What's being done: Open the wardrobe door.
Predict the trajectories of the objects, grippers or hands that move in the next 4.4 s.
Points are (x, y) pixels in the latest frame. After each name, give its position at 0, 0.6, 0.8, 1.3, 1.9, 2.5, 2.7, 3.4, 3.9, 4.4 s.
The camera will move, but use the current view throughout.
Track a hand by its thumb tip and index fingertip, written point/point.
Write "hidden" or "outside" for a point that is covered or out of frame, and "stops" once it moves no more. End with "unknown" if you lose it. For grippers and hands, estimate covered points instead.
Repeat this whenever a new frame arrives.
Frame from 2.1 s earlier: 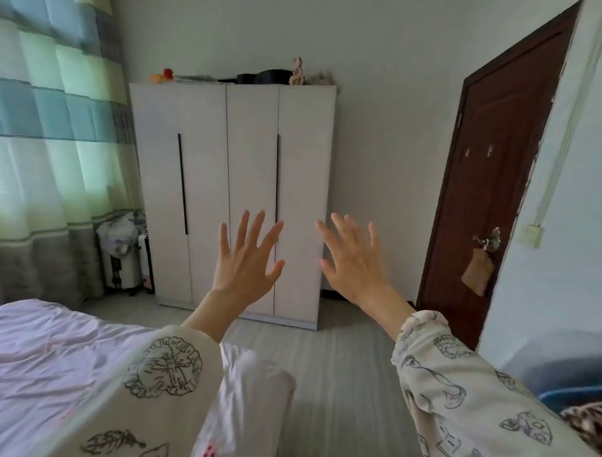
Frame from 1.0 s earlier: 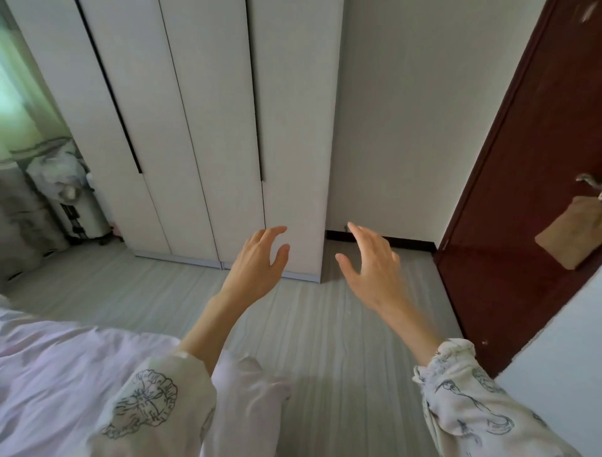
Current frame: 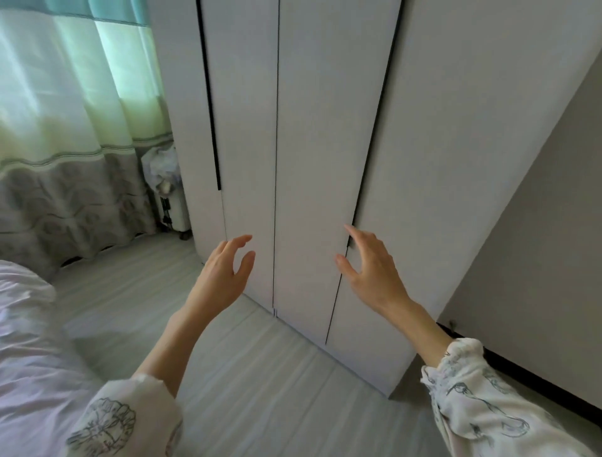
pale wardrobe door with long black handle: (186, 127) (186, 127) (186, 127) (186, 127) (186, 127) (192, 68) (191, 68) (170, 60) (134, 61) (108, 64)
left hand: (252, 252)/(250, 233) (199, 185)/(197, 175) (186, 160)/(183, 152) (156, 120)/(156, 113) (166, 88)/(170, 83) (201, 65)/(202, 54) (202, 66)/(204, 53) (164, 70)/(168, 52) (112, 62)/(117, 48) (68, 56)/(73, 45)
right hand: (336, 252)/(344, 222) (256, 174)/(259, 157) (235, 149)/(237, 134) (196, 114)/(199, 102) (198, 84)/(202, 72) (217, 70)/(216, 51) (217, 68)/(216, 50) (195, 71)/(199, 62) (133, 74)/(127, 64) (82, 67)/(90, 62)

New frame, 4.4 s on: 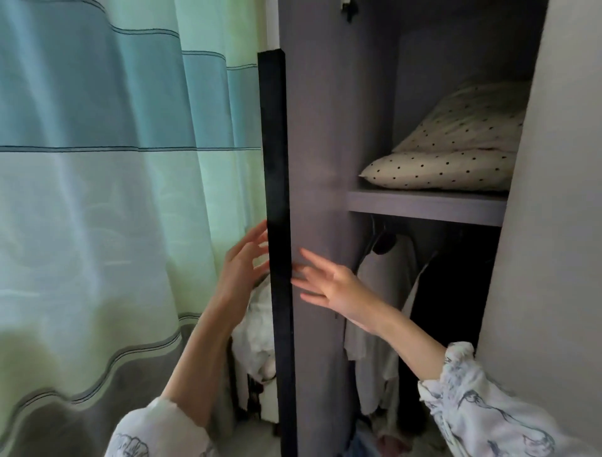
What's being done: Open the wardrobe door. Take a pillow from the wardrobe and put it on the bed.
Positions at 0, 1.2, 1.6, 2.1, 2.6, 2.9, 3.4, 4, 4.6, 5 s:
pale wardrobe door with long black handle: (309, 236) outside stops
plain pale wardrobe door without handle: (550, 254) (550, 254) (550, 254) outside outside outside outside outside outside outside
left hand: (260, 246)/(274, 220) (413, 240)/(421, 227) (510, 225)/(498, 202) (515, 229)/(518, 193) (551, 260)/(560, 212) outside outside unknown
right hand: (301, 271)/(300, 248) (464, 236)/(463, 219) (558, 248)/(550, 213) (561, 262)/(552, 223) (593, 290)/(590, 241) outside outside unknown

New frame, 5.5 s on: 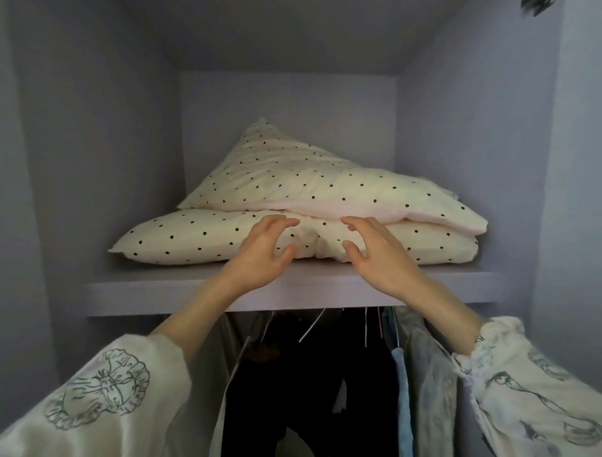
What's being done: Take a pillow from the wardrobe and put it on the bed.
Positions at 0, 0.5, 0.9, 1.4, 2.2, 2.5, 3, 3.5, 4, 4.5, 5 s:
cream polka-dot pillow with pink underside: (315, 184) (319, 179) (318, 184) (320, 186) (311, 190) (300, 204) (317, 209) (305, 212) (307, 206) (334, 231) (319, 222)
left hand: (296, 240)/(299, 216) (283, 235)/(285, 209) (285, 237)/(286, 212) (286, 229)/(263, 174) (277, 210)/(292, 197) (271, 248)/(290, 219) (246, 275)/(277, 229) (186, 270)/(190, 213) (191, 248)/(210, 200) (290, 323)/(291, 266) (292, 328)/(287, 285)
right hand: (345, 240)/(340, 217) (303, 210)/(309, 175) (308, 203)/(308, 182) (349, 187)/(334, 171) (353, 244)/(350, 214) (339, 258)/(349, 226) (306, 270)/(313, 226) (270, 270)/(258, 207) (293, 248)/(276, 207) (359, 288)/(339, 278) (337, 289)/(326, 267)

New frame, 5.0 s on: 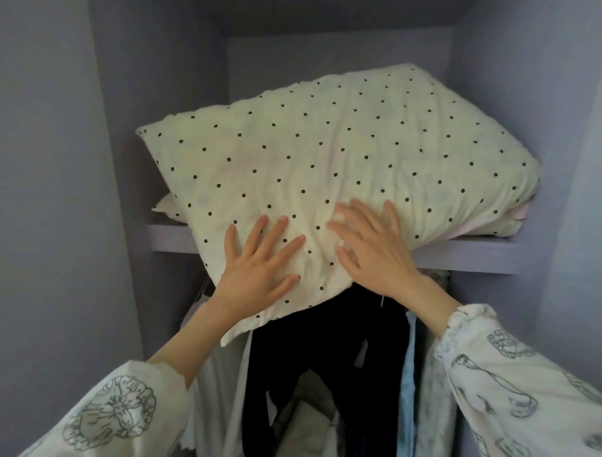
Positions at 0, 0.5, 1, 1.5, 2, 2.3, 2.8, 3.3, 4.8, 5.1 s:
cream polka-dot pillow with pink underside: (329, 184) (326, 179) (323, 195) (315, 209) (326, 207) (322, 202) (304, 229) (314, 310) hidden hidden
left hand: (297, 273)/(298, 238) (290, 158)/(285, 125) (273, 179)/(254, 148) (254, 185)/(230, 162) (272, 173)/(246, 141) (267, 175)/(244, 143) (251, 189)/(232, 156) (233, 256)/(192, 211) unknown
right hand: (340, 245)/(334, 225) (331, 225)/(338, 196) (344, 203)/(358, 170) (341, 217)/(345, 183) (352, 221)/(402, 191) (367, 230)/(424, 209) (366, 231)/(422, 199) (394, 275)/(442, 226) unknown

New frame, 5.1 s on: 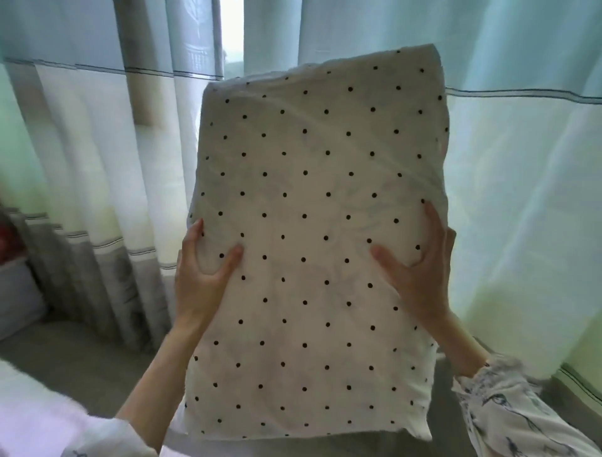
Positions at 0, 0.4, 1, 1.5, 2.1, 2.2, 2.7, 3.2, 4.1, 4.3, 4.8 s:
cream polka-dot pillow with pink underside: (315, 250) (234, 229) (126, 197) (40, 167) outside outside outside outside outside outside outside
left hand: (240, 244)/(200, 215) (174, 233)/(123, 217) (68, 207)/(3, 202) outside outside outside outside outside outside outside outside
right hand: (372, 247)/(426, 199) (274, 217)/(299, 181) (156, 181)/(167, 154) (61, 153)/(67, 129) outside outside outside outside outside outside outside

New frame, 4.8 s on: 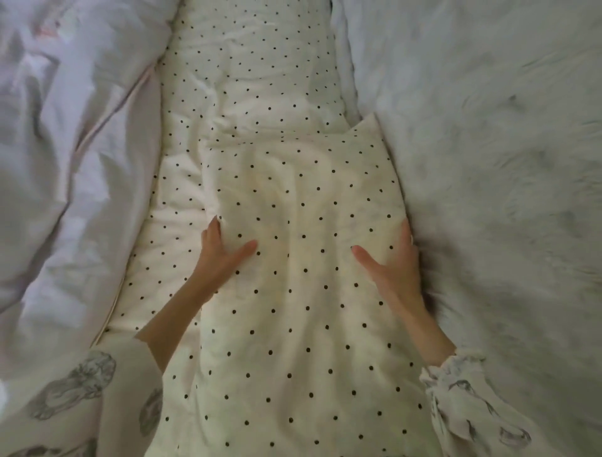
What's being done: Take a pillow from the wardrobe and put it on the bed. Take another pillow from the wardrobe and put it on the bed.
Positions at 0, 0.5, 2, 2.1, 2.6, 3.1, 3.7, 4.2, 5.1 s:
cream polka-dot pillow with pink underside: (309, 278) (303, 283) (303, 307) (303, 307) (303, 307) hidden hidden hidden hidden
left hand: (259, 239)/(228, 216) (248, 321)/(210, 289) outside/(196, 454) outside outside unknown
right hand: (354, 246)/(405, 217) (367, 296)/(400, 267) (385, 450)/(400, 427) (361, 455)/(377, 429) outside unknown

